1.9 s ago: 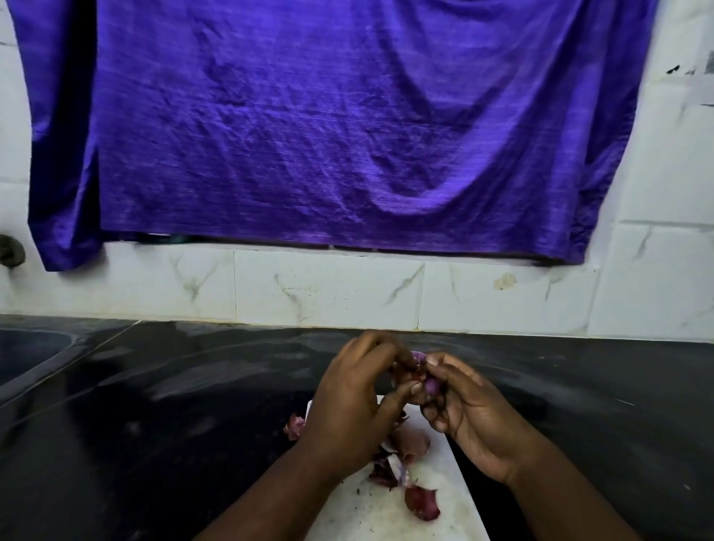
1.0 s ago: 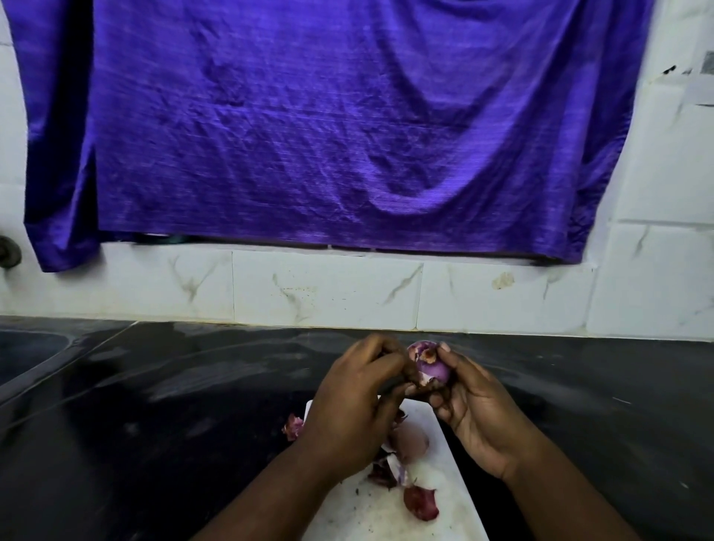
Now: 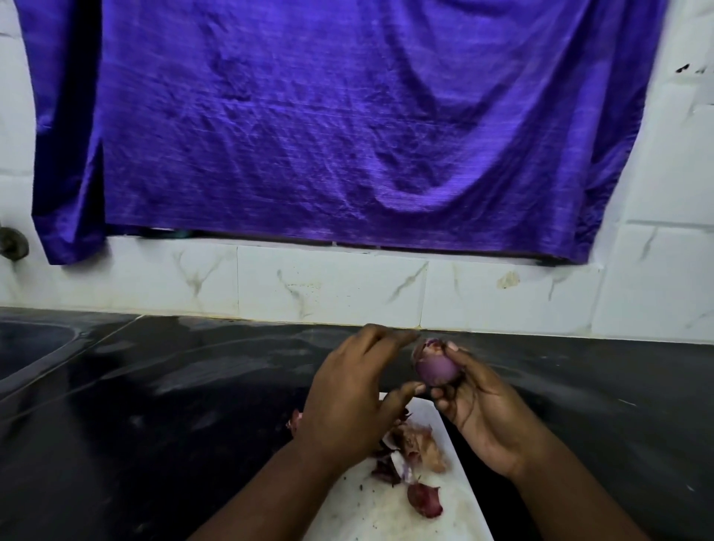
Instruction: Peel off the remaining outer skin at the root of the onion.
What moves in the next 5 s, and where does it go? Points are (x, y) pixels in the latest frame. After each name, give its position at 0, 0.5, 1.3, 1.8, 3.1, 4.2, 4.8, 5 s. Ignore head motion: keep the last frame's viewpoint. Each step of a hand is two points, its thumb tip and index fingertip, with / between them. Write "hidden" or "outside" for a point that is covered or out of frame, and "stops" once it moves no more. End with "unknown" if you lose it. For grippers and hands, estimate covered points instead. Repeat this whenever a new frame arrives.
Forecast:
red onion: (437, 364) (433, 372) (451, 356) (437, 352) (424, 373) (419, 378) (419, 381) (417, 384)
left hand: (423, 382)/(419, 337) (416, 379)/(420, 364) (419, 401)/(424, 400) (389, 384)/(399, 384) (415, 368)/(400, 361) (400, 364)/(393, 367) (408, 366)/(392, 370) (405, 369)/(387, 374)
right hand: (444, 350)/(421, 345) (437, 355)/(416, 354) (460, 341)/(440, 342) (454, 346)/(434, 341) (417, 402)/(414, 348) (416, 416)/(408, 354) (414, 420)/(405, 355) (411, 421)/(403, 358)

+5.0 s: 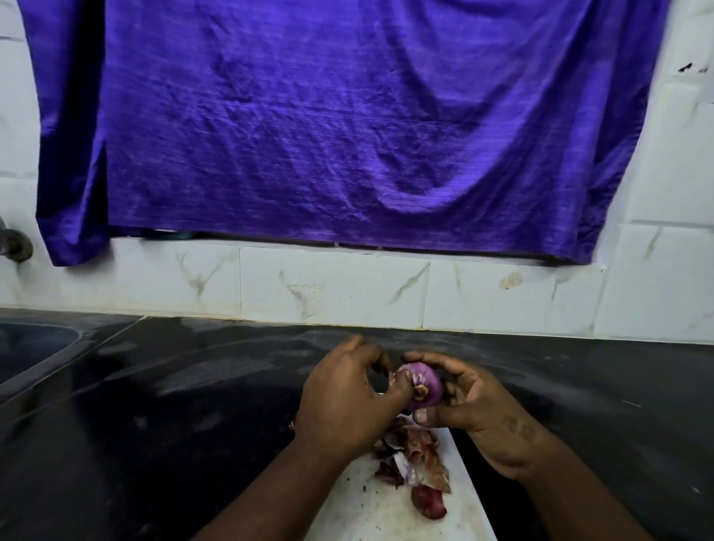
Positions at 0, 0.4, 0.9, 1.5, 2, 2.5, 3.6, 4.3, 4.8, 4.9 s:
red onion: (421, 385) (422, 381) (424, 377) (432, 364) (420, 376) (430, 360) (438, 361) (435, 368) stops
left hand: (408, 370)/(390, 375) (409, 368)/(394, 371) (407, 367)/(394, 374) (378, 367)/(374, 375) (386, 373)/(375, 385) (393, 359)/(383, 395) (415, 364)/(414, 369) (402, 365)/(411, 366) (371, 349)/(382, 364) (375, 345)/(376, 387)
right hand: (414, 423)/(406, 359) (418, 420)/(410, 355) (419, 411)/(413, 349) (434, 396)/(420, 339) (426, 407)/(410, 355) (447, 381)/(422, 339) (453, 363)/(417, 354) (435, 386)/(419, 356) (435, 416)/(417, 353) (427, 417)/(414, 350)

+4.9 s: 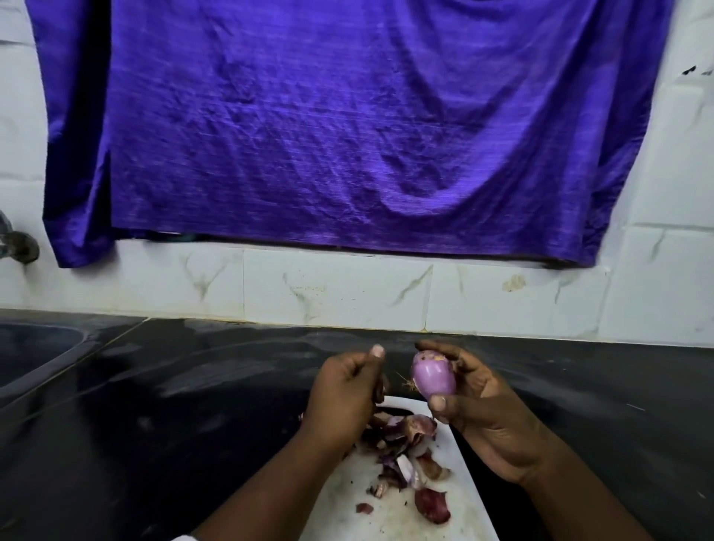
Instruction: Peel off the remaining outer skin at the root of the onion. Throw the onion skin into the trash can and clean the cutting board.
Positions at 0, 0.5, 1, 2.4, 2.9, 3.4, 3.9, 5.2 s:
red onion: (434, 375) (431, 379) (425, 379) (424, 387) (416, 386) (405, 377) (437, 370) (457, 365)
left hand: (378, 347)/(379, 390) (418, 372)/(417, 357) (398, 355)/(403, 363) (411, 376)/(413, 369) (397, 364)/(400, 370) (384, 352)/(392, 359) (443, 404)/(424, 371) (432, 392)/(428, 397)
right hand: (430, 421)/(417, 353) (419, 416)/(422, 358) (418, 416)/(420, 355) (406, 415)/(416, 369) (400, 403)/(402, 365) (381, 408)/(400, 353) (422, 361)/(431, 370) (460, 343)/(460, 355)

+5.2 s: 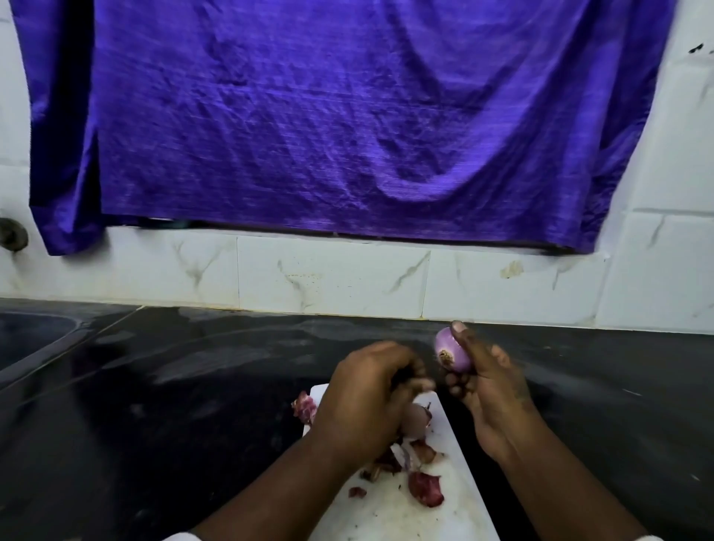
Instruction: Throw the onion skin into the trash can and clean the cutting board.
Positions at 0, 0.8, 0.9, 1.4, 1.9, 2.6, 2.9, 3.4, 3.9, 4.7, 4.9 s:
red onion: (453, 350) (412, 375) (416, 373) (401, 377) (415, 392) (431, 422) (374, 388) outside outside outside outside
pile of onion skins: (406, 453) (416, 456) (413, 458) (399, 474) (423, 468) (429, 492) (352, 484) hidden outside hidden hidden
left hand: (427, 376)/(423, 382) (388, 368)/(392, 393) (363, 342)/(384, 364) (405, 382)/(413, 400) (473, 522)/(434, 415) (425, 476)/(412, 456) (365, 461)/(357, 425) outside outside outside unknown
right hand: (456, 328)/(456, 340) (405, 358)/(397, 373) (413, 355)/(402, 373) (400, 359)/(387, 376) (413, 365)/(402, 396) (441, 382)/(401, 423) (393, 341)/(338, 383) outside outside outside outside

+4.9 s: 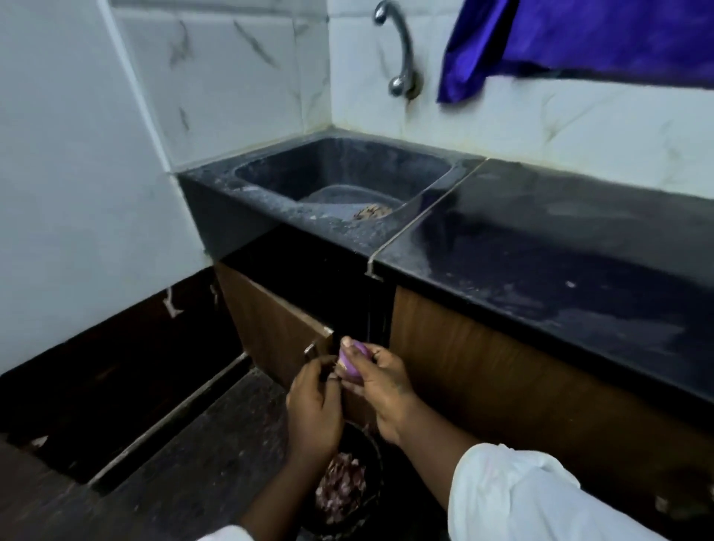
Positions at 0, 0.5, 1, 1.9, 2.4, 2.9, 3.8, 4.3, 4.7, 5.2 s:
red onion: (355, 360) outside outside outside outside outside outside outside (416, 388) (366, 411)
small onion skin scraps: outside outside outside outside outside hidden hidden hidden (399, 421) hidden
left hand: (332, 377)/(341, 362) outside outside outside outside outside outside (687, 391)/outside (393, 416)/(403, 413) (330, 442)/(340, 424)
right hand: (340, 344)/(340, 349) outside outside outside outside outside outside outside/(710, 328) (393, 391)/(401, 380) (355, 419)/(359, 409)

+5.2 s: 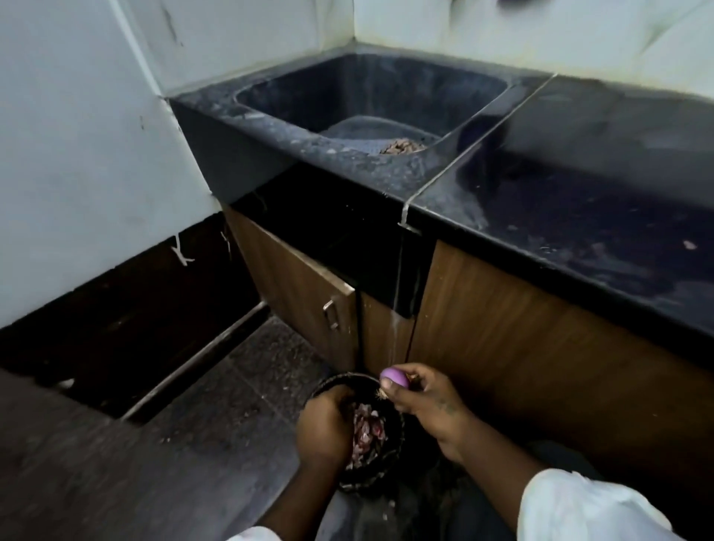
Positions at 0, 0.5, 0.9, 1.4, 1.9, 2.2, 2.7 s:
red onion: (394, 380) (398, 380) (438, 401) outside outside outside outside
left hand: (353, 408)/(364, 390) (368, 403)/(375, 392) (375, 431)/(384, 396) (709, 398)/outside outside outside outside
right hand: (382, 390)/(386, 378) (389, 388)/(394, 371) (430, 421)/(434, 382) outside outside outside outside

